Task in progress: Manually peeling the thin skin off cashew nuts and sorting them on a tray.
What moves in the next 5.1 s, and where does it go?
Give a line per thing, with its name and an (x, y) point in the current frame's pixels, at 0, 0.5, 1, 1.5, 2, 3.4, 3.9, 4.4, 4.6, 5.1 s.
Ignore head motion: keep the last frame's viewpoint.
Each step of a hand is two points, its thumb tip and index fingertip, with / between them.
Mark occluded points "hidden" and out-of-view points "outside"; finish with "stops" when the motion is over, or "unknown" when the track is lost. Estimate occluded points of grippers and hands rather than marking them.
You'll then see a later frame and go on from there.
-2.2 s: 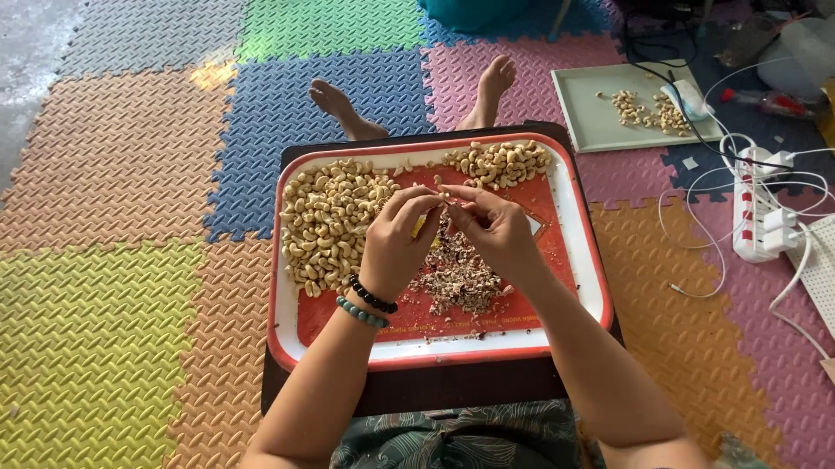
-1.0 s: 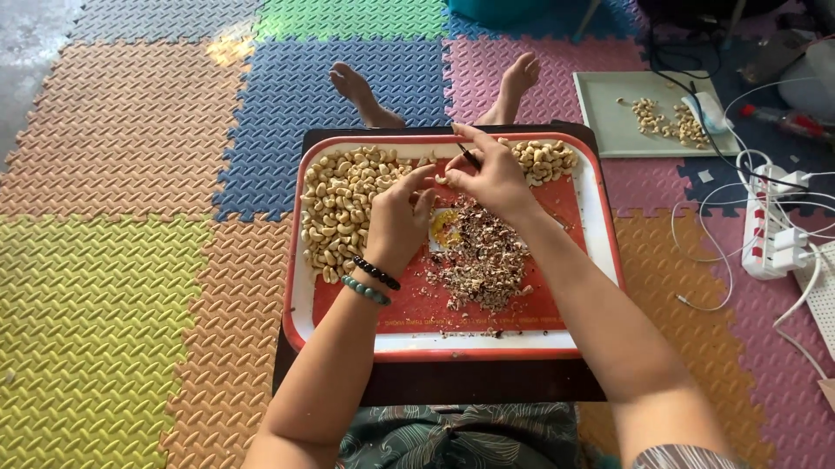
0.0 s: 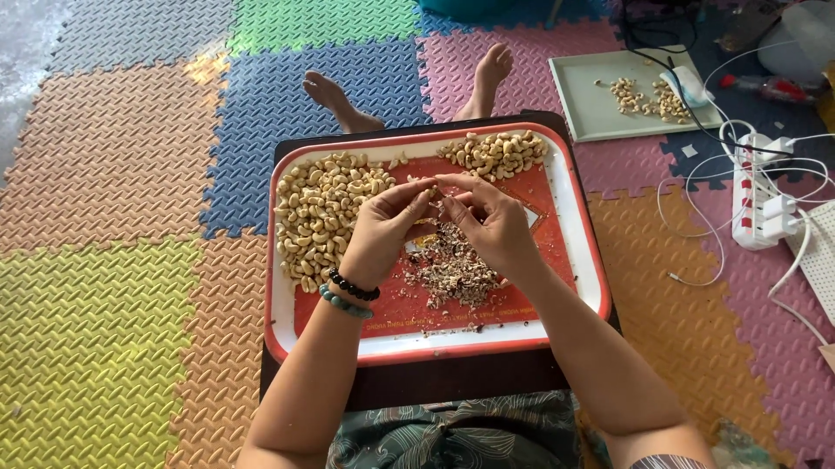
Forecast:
small black peeling knife: (470, 208) (470, 211) (474, 212) (473, 210) (473, 208) (476, 237) (457, 187) (456, 202) stops
cashew nut: (433, 190) (433, 190) (434, 189) (434, 189) (430, 189) (426, 182) (422, 187) (413, 176) (418, 179) (421, 183)
left hand: (426, 195)/(431, 182) (427, 195)/(431, 184) (432, 200)/(429, 182) (425, 197)/(429, 181) (418, 189)/(426, 187) (423, 197)/(420, 172) (416, 193)/(417, 176) (413, 190)/(408, 169) (415, 192)/(411, 170) (418, 195)/(414, 173)
right hand: (446, 200)/(440, 179) (440, 198)/(434, 183) (448, 193)/(436, 180) (446, 198)/(437, 182) (447, 196)/(436, 182) (431, 177)/(423, 163) (423, 188)/(437, 142) (427, 195)/(420, 169) (427, 195)/(420, 173) (431, 191)/(423, 180)

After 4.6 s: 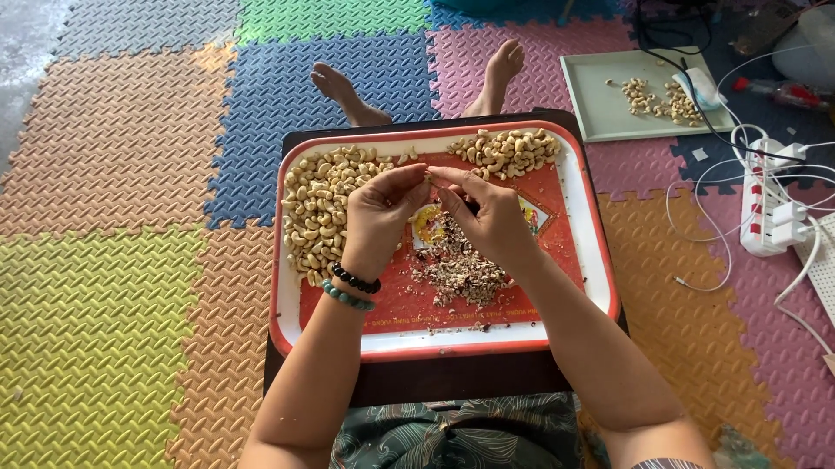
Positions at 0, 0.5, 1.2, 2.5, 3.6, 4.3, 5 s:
small black peeling knife: (467, 199) (471, 198) (532, 155) (486, 181) stops
left hand: (425, 188)/(421, 166) (428, 192)/(424, 169) (402, 178)/(403, 164) (429, 189)/(431, 176) (431, 189)/(436, 182) (434, 186)/(441, 183) (436, 198)/(436, 171)
right hand: (438, 192)/(431, 169) (442, 188)/(434, 177) (510, 145)/(529, 108) (448, 193)/(467, 128) (442, 197)/(467, 131) (438, 199)/(461, 137) (443, 192)/(471, 125)

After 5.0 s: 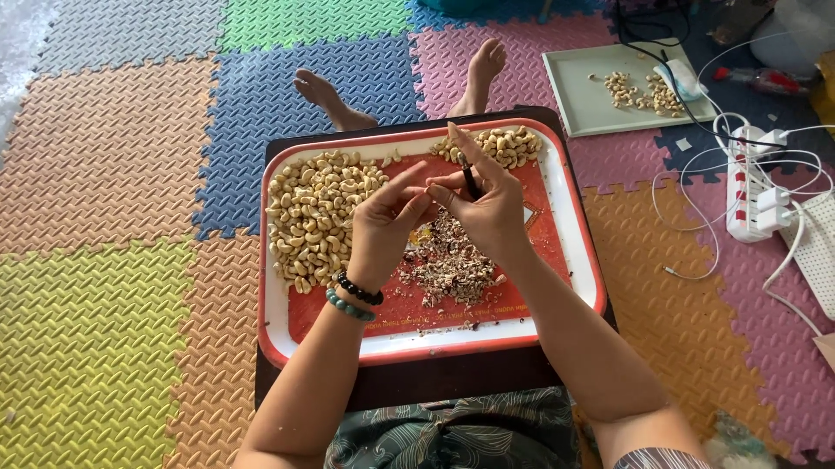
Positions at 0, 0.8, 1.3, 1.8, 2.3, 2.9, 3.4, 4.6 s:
left hand: (424, 197)/(423, 170) (432, 199)/(427, 191) (416, 186)/(422, 192) (420, 194)/(422, 193) (421, 189)/(424, 187) (425, 192)/(428, 189) (421, 187)/(425, 180) (413, 187)/(413, 174)
right hand: (430, 191)/(455, 124) (431, 193)/(451, 137) (438, 175)/(470, 108) (427, 194)/(445, 138) (436, 180)/(469, 120) (437, 189)/(449, 132) (433, 190)/(456, 126) (432, 188)/(457, 125)

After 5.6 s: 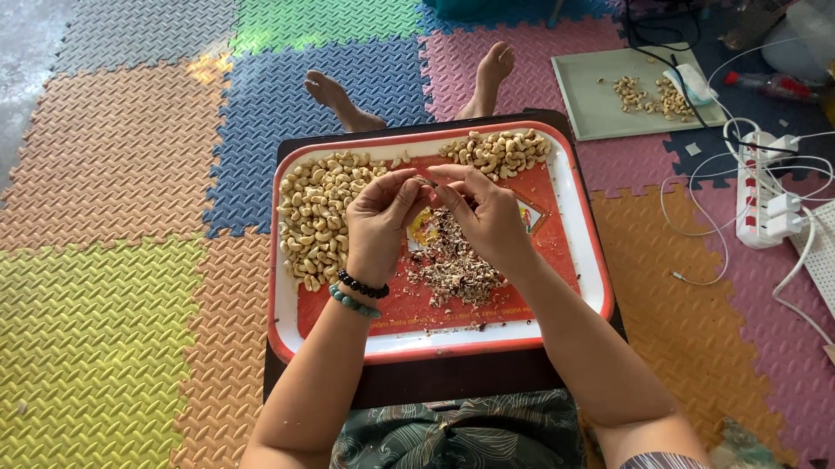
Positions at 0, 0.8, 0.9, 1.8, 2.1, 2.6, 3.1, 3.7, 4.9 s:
small black peeling knife: (466, 199) (460, 205) (461, 205) (463, 201) (464, 202) (524, 165) (556, 207) (541, 208) (499, 159)
left hand: (410, 184)/(410, 171) (412, 185)/(410, 175) (412, 186)/(410, 176) (416, 188)/(412, 171) (419, 188)/(418, 172) (383, 187)/(395, 173) (408, 190)/(423, 172) (424, 197)/(434, 179) (425, 189)/(435, 180)
right hand: (437, 186)/(430, 169) (422, 192)/(417, 177) (423, 191)/(418, 176) (429, 189)/(428, 172) (428, 191)/(429, 180) (508, 167)/(511, 121) (480, 177)/(470, 137) (465, 170)/(458, 136) (475, 151)/(484, 121)

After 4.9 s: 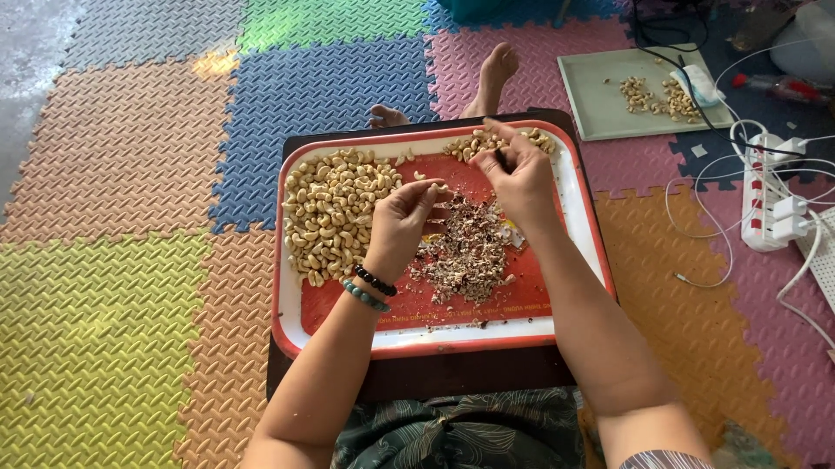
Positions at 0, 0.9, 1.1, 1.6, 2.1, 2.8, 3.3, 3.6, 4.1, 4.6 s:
small black peeling knife: (502, 160) (466, 186) (472, 180) (461, 198) (463, 196) (464, 197) (529, 228) (531, 224) (463, 195) (463, 198)
cashew nut: (441, 189) (448, 183) (425, 182) stops
left hand: (429, 189)/(438, 181) (437, 195)/(442, 173) (425, 188)/(424, 166) (421, 182)/(426, 168) (423, 189)/(425, 172) (428, 190)/(424, 170) (425, 191)/(423, 179) stops
right hand: (479, 152)/(488, 122) (441, 193)/(446, 138) (449, 173)/(463, 126) (433, 193)/(423, 169) (434, 185)/(425, 166) (434, 188)/(426, 170) (432, 189)/(424, 171) (437, 188)/(430, 170) (434, 184)/(425, 165) (434, 183)/(423, 173)

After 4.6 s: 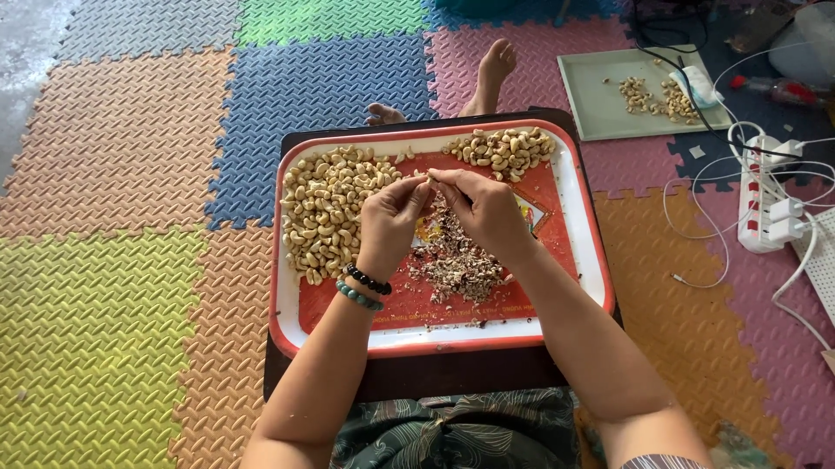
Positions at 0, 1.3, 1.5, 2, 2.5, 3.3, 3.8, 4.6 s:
small black peeling knife: (466, 198) (531, 156) (521, 158) (478, 182) (476, 193) (476, 193) (472, 199) (473, 199)
cashew nut: hidden hidden hidden (442, 186) (435, 175) (427, 175) (429, 178) (433, 182)
right hand: (437, 182)/(426, 172) (510, 163)/(518, 116) (507, 163)/(510, 118) (443, 197)/(448, 144) (447, 186)/(438, 162) (447, 184)/(437, 166) (440, 192)/(434, 167) (442, 187)/(436, 173)

